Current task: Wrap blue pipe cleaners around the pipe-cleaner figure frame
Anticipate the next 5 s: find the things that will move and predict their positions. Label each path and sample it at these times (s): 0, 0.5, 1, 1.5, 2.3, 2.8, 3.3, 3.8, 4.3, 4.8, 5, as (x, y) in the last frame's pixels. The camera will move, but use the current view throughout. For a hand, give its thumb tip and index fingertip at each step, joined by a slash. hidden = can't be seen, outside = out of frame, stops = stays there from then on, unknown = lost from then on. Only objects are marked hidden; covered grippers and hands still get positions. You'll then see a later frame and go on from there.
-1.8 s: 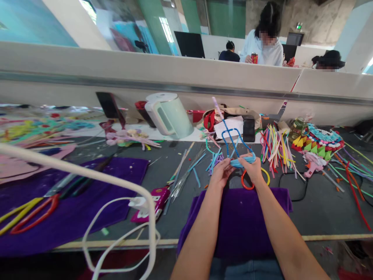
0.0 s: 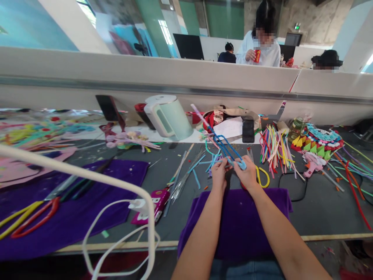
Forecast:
blue pipe-cleaner figure frame: (232, 155) (242, 155) (243, 151) (227, 146) (222, 145) (221, 145) (222, 145) (219, 147) (223, 144) stops
scissors with red and yellow handles: (257, 173) (257, 173) (257, 173) (248, 173) (252, 170) (252, 159) (230, 178) (234, 179) (234, 177) stops
left hand: (228, 159)/(229, 160) (229, 158)/(229, 160) (230, 158)/(232, 159) (226, 158)/(223, 158) (222, 158)/(219, 156) (221, 158)/(218, 157) (223, 159)/(220, 154) (222, 160)/(218, 154) (224, 160)/(221, 153) stops
right hand: (236, 163)/(234, 162) (244, 158)/(244, 158) (244, 157)/(245, 156) (249, 166)/(253, 163) (253, 169)/(254, 168) (254, 162)/(252, 153) (233, 180)/(230, 176) (236, 183)/(231, 179) (234, 179)/(230, 176) (231, 179)/(230, 176) (229, 177)/(232, 179)

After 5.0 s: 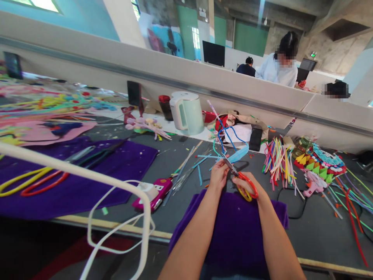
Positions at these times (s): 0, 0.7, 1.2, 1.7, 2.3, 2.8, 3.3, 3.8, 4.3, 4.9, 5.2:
blue pipe-cleaner figure frame: (233, 147) (233, 148) (232, 151) (201, 145) (234, 150) (238, 150) (249, 156) stops
scissors with red and yellow handles: (240, 179) (240, 179) (252, 170) (245, 173) (255, 173) (250, 178) (250, 184) stops
left hand: (232, 163)/(229, 156) (231, 164)/(228, 158) (230, 163)/(228, 159) (208, 159)/(204, 157) (231, 161)/(228, 158) (232, 161)/(231, 156) (240, 165)/(240, 160) (237, 163)/(239, 163) stops
right hand: (234, 180)/(235, 183) (234, 180)/(234, 183) (246, 171)/(245, 169) (244, 174)/(241, 166) (253, 176)/(258, 166) (247, 180)/(251, 174) (260, 163)/(260, 165) stops

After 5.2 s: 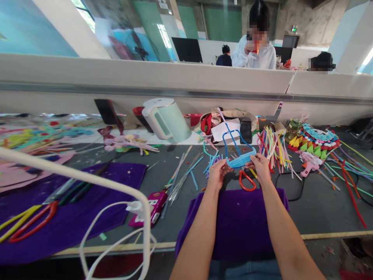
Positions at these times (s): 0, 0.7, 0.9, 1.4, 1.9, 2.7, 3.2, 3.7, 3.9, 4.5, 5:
left hand: (227, 161)/(229, 160) (231, 163)/(231, 158) (231, 162)/(230, 159) (228, 162)/(229, 159) (227, 161)/(228, 160) (232, 164)/(227, 156) (235, 166)/(225, 155) (234, 167)/(224, 155) (234, 167)/(224, 156) (224, 162)/(226, 159) (225, 161)/(228, 158)
right hand: (250, 156)/(251, 158) (252, 155)/(251, 158) (252, 156)/(251, 159) (251, 156)/(250, 158) (249, 157)/(250, 159) (248, 160)/(249, 157) (242, 162)/(245, 161) (242, 162)/(245, 162) (242, 162)/(244, 162) (245, 160)/(245, 163) (249, 157)/(248, 162)

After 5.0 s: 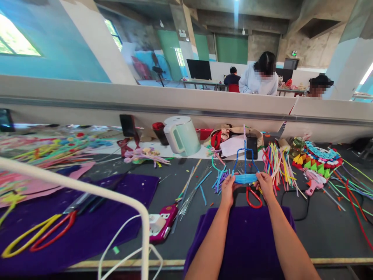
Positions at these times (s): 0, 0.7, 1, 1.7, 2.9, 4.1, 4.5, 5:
left hand: (236, 176)/(237, 173) (241, 177)/(241, 176) (241, 178)/(240, 178) (236, 173)/(241, 175) (245, 180)/(243, 174) (246, 181)/(245, 177) (242, 178)/(241, 173) (241, 177)/(239, 172)
right hand: (257, 173)/(256, 178) (252, 176)/(252, 177) (250, 177)/(251, 178) (253, 175)/(253, 176) (252, 176)/(251, 179) (252, 177)/(252, 178) (253, 176)/(253, 175) (292, 169)/(292, 168)

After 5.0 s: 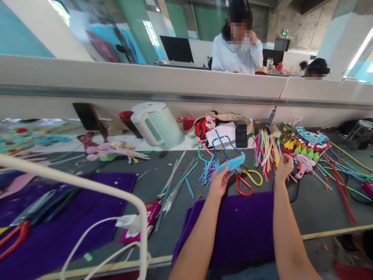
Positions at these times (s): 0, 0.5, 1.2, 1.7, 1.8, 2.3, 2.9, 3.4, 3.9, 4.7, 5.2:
light blue pipe cleaner: hidden hidden (283, 152) (285, 150) (286, 151) (285, 155) (264, 144) (256, 157) (253, 159) (248, 160) (244, 160)
right hand: (282, 155)/(282, 155) (271, 160)/(271, 163) (288, 155)/(286, 155) (290, 154)/(288, 154) (289, 154)/(288, 154) (294, 156)/(292, 156) (297, 156)/(296, 158) (282, 153)/(283, 156) (281, 153)/(281, 156) (254, 156)/(255, 156) (255, 157)/(257, 157)

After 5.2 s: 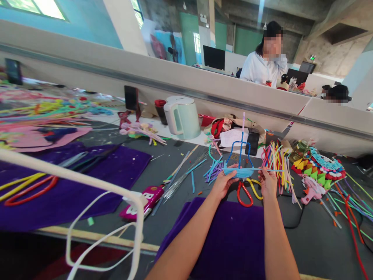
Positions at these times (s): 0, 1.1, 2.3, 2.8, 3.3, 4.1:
right hand: (263, 168)/(265, 169) (253, 170)/(253, 172) (255, 168)/(255, 170) (253, 169)/(252, 171) (252, 169)/(252, 171) (247, 171)/(247, 168)

